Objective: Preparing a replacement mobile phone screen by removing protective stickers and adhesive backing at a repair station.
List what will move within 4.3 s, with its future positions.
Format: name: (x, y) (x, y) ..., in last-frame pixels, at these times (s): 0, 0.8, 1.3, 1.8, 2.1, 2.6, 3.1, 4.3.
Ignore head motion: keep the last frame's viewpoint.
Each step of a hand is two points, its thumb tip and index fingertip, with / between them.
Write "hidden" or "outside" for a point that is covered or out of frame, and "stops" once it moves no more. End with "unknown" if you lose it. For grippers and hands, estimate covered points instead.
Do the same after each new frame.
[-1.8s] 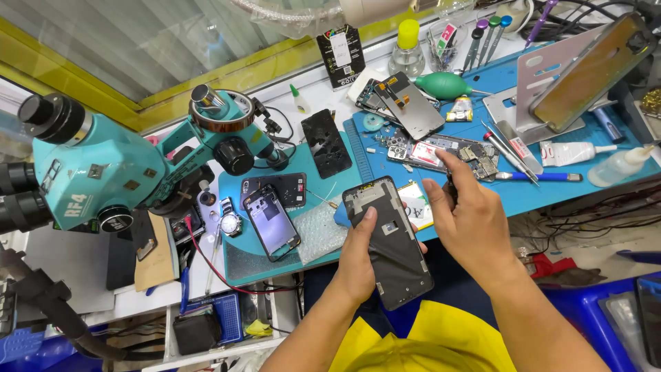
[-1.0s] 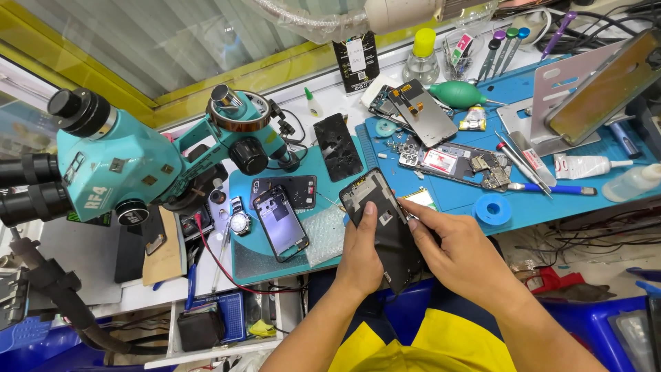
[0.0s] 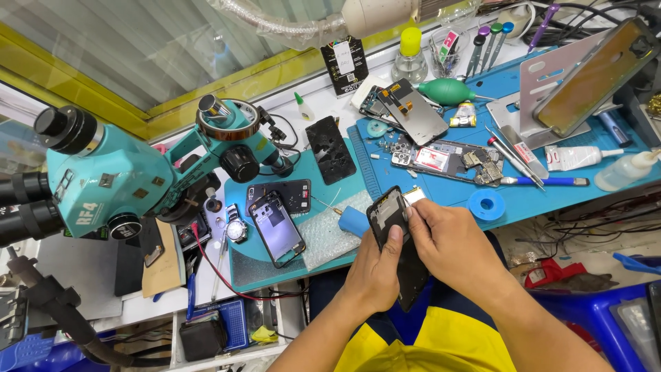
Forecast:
black phone mid-frame: (401, 248) (406, 253) (403, 260) (399, 254) (403, 262) (384, 242) (379, 245) (383, 237)
small black-handled screwdriver: hidden hidden hidden (451, 210) (437, 204) (444, 191) hidden hidden
left hand: (395, 230)/(411, 204) (402, 236)/(413, 202) (396, 238)/(416, 218) (381, 219)/(429, 244) (398, 228)/(432, 265) (368, 206)/(405, 227) (339, 210)/(403, 210) (376, 228)/(380, 211)
right hand: (408, 213)/(421, 237) (407, 214)/(421, 236) (410, 212)/(428, 236) (427, 200)/(429, 216) (420, 201)/(427, 202) (436, 187)/(457, 210) (435, 194)/(398, 174) (399, 217)/(381, 197)

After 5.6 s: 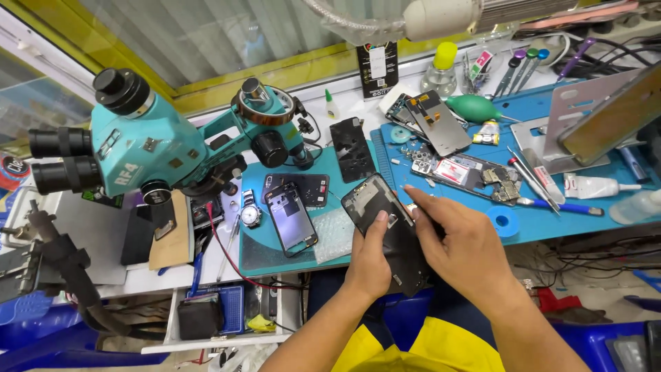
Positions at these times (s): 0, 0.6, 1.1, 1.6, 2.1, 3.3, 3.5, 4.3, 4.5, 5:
black phone mid-frame: (390, 235) (393, 235) (411, 245) (415, 256) (399, 264) (417, 213) (423, 214) (361, 230) (357, 240) (383, 257)
small black-handled screwdriver: (435, 226) (434, 232) (447, 228) (452, 232) (463, 234) (453, 224) (458, 224) (471, 214) (461, 211) (429, 225)
left hand: (380, 214)/(390, 199) (384, 217)/(384, 202) (406, 233)/(403, 207) (414, 241)/(421, 216) (399, 251)/(414, 254) (371, 189)/(396, 176) (394, 199)/(413, 195) (406, 226)/(376, 184) (401, 236)/(368, 192) (420, 243)/(390, 227)
right hand: (416, 217)/(406, 187) (414, 223)/(402, 195) (430, 217)/(411, 187) (436, 220)/(425, 198) (442, 225)/(431, 216) (415, 236)/(434, 185) (429, 234)/(444, 191) (471, 226)/(443, 191) (450, 215)/(468, 166) (431, 225)/(409, 199)

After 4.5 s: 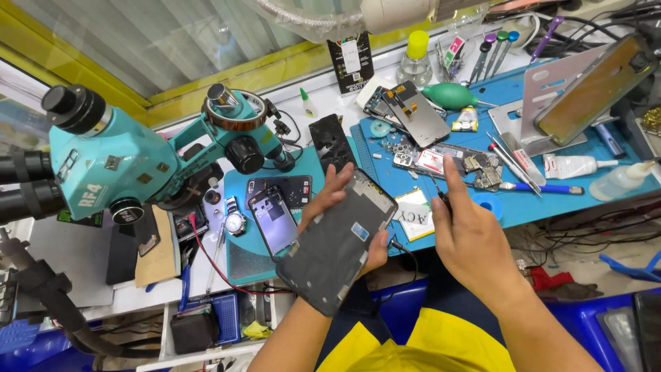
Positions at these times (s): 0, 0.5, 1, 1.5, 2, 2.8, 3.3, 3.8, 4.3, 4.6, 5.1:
black phone mid-frame: (337, 242) (365, 257) (336, 230) (351, 218) (353, 265) (373, 277) (372, 271) (378, 272) (375, 268) (386, 275) (377, 271)
small black-handled screwdriver: (444, 202) (412, 219) (432, 211) (433, 219) (434, 228) (426, 233) (431, 226) (427, 223) hidden hidden hidden
left hand: (382, 234)/(344, 192) (403, 239)/(369, 226) (364, 240)/(351, 201) (376, 224)/(366, 190) (403, 264)/(364, 210) (400, 261)/(383, 244) (415, 262)/(389, 231) (428, 265)/(398, 230) (422, 257)/(395, 225) (431, 267)/(407, 235) (426, 273)/(405, 230)
right hand: (434, 207)/(448, 156) (414, 219)/(392, 193) (429, 217)/(424, 176) (445, 247)/(420, 201) (436, 233)/(412, 204) (431, 239)/(404, 213) (423, 229)/(417, 241) (423, 226)/(404, 221) (420, 225)/(397, 214) (420, 221)/(416, 237) (420, 222)/(425, 244)

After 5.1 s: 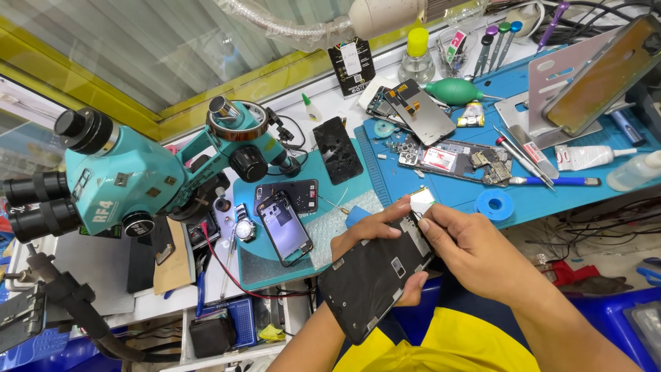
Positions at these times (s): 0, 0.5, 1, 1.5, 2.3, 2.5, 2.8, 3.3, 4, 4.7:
black phone mid-frame: (376, 276) (343, 245) (342, 261) (358, 274) (404, 287) (401, 285) (374, 267) (385, 281) (400, 282) (358, 271)
small black-handled screwdriver: hidden hidden (428, 219) (415, 225) (410, 224) (416, 225) (408, 219) (408, 220) (416, 221) (416, 224)
left hand: (425, 276)/(403, 234) (383, 253)/(356, 196) (391, 251)/(351, 204) (397, 251)/(357, 242) (415, 278)/(420, 275) (412, 263)/(406, 265) (386, 263)/(390, 248) (397, 253)/(406, 266) (404, 270)/(409, 277) (407, 264)/(367, 235)
right hand: (422, 223)/(429, 245) (468, 209)/(433, 169) (425, 227)/(407, 197) (422, 230)/(398, 198) (413, 230)/(391, 215) (410, 228)/(395, 222) (412, 227)/(384, 223) (421, 226)/(395, 213) (416, 228)/(394, 209) (412, 227)/(409, 246)

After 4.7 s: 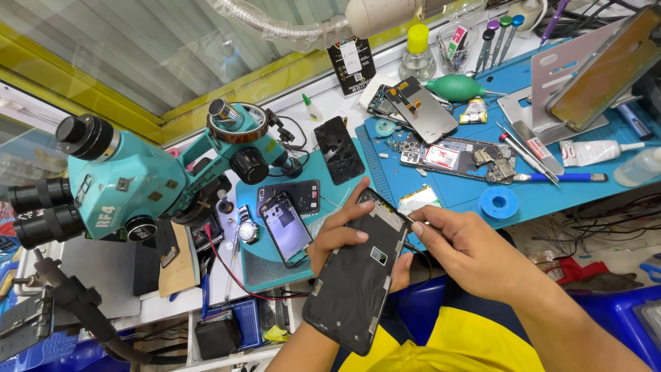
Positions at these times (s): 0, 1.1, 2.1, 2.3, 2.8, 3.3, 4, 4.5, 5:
black phone mid-frame: (357, 272) (314, 261) (367, 278) (366, 280) (367, 279) (369, 275) (399, 281) (408, 287) (411, 285)
small black-handled screwdriver: (416, 222) hidden (418, 230) (419, 233) (422, 241) (441, 218) (452, 222) (465, 204) (456, 213)
left hand: (407, 264)/(365, 235) (347, 278)/(325, 212) (399, 252)/(371, 259) (415, 264)/(368, 258) (375, 265)/(362, 263) (380, 258)/(361, 260) (411, 246)/(410, 256) (431, 255)/(426, 271) (420, 254)/(419, 265)
right hand: (413, 225)/(410, 245) (448, 198)/(410, 160) (426, 238)/(398, 208) (431, 236)/(411, 197) (433, 258)/(384, 245) (442, 236)/(395, 208) (416, 219)/(413, 198) (432, 216)/(421, 193) (425, 261)/(414, 242)

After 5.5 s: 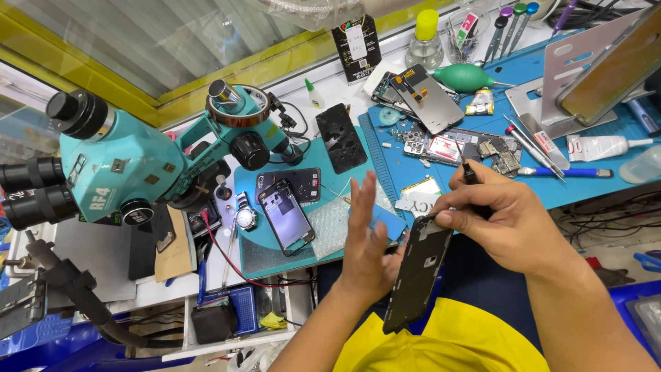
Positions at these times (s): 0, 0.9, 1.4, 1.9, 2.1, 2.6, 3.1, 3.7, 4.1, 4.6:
black phone mid-frame: (418, 273) (367, 226) (377, 235) (376, 232) (374, 232) (385, 237) (392, 242) (382, 234) (384, 234) (404, 248)
left hand: (418, 229)/(383, 224) (347, 200)/(361, 179) (361, 210)/(379, 189) (361, 208)/(378, 190) (360, 205)/(378, 189) (371, 210)/(389, 192) (379, 214)/(397, 195) (368, 208)/(385, 189) (370, 209)/(388, 190) (395, 221)/(397, 200)
right hand: (437, 215)/(433, 213) (438, 237)/(420, 205) (424, 242)/(407, 211) (422, 239)/(400, 212) (420, 239)/(401, 212) (422, 234)/(400, 207) (423, 220)/(410, 190) (421, 235)/(405, 207) (422, 235)/(408, 208) (422, 222)/(407, 189)

